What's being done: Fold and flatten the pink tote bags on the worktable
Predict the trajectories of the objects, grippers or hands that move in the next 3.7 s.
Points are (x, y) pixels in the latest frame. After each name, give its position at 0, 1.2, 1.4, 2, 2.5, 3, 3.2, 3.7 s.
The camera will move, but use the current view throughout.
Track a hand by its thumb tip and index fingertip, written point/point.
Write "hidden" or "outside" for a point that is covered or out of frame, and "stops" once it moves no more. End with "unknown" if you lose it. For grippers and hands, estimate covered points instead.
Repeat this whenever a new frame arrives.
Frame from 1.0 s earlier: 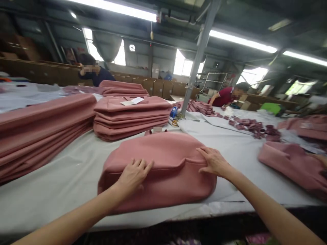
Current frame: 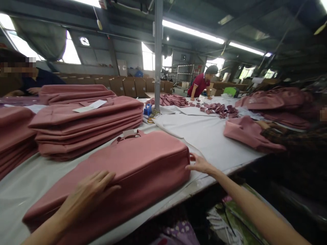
pink tote bag: (125, 178) (138, 173) (138, 174) (131, 184) (131, 159) (131, 165) (132, 166) (132, 170)
right hand: (185, 165)/(186, 152) (184, 159)/(180, 158) (187, 164)/(179, 163) (191, 174)/(178, 170) (182, 153)/(170, 150) (183, 162)/(172, 157) (186, 172)/(174, 167) (187, 179)/(175, 172)

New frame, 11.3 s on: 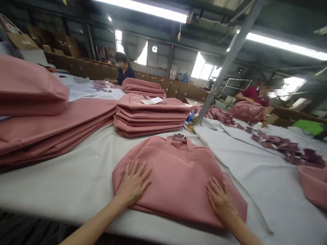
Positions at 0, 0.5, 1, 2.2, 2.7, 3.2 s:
pink tote bag: (176, 180) (174, 179) (168, 195) hidden (174, 175) (175, 158)
left hand: (149, 182)/(152, 170) (135, 168)/(120, 158) (136, 198)/(142, 180) unknown
right hand: (212, 196)/(207, 185) (220, 190)/(230, 186) (222, 201)/(226, 187) unknown

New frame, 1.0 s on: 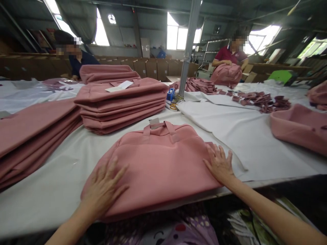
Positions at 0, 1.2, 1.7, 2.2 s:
pink tote bag: (156, 171) hidden (162, 152) (158, 138)

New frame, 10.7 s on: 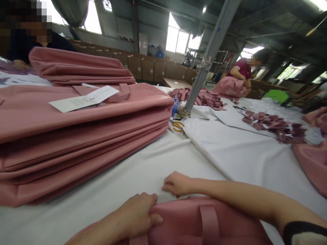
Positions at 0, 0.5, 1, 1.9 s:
pink tote bag: (184, 228) (169, 235) (174, 234) (173, 244)
left hand: (159, 220)/(156, 213) (146, 205)/(136, 209) (136, 201)/(138, 195) outside/(152, 232)
right hand: (162, 183)/(166, 186) (200, 193)/(203, 200) (207, 170)/(202, 175) (201, 236)/(196, 201)

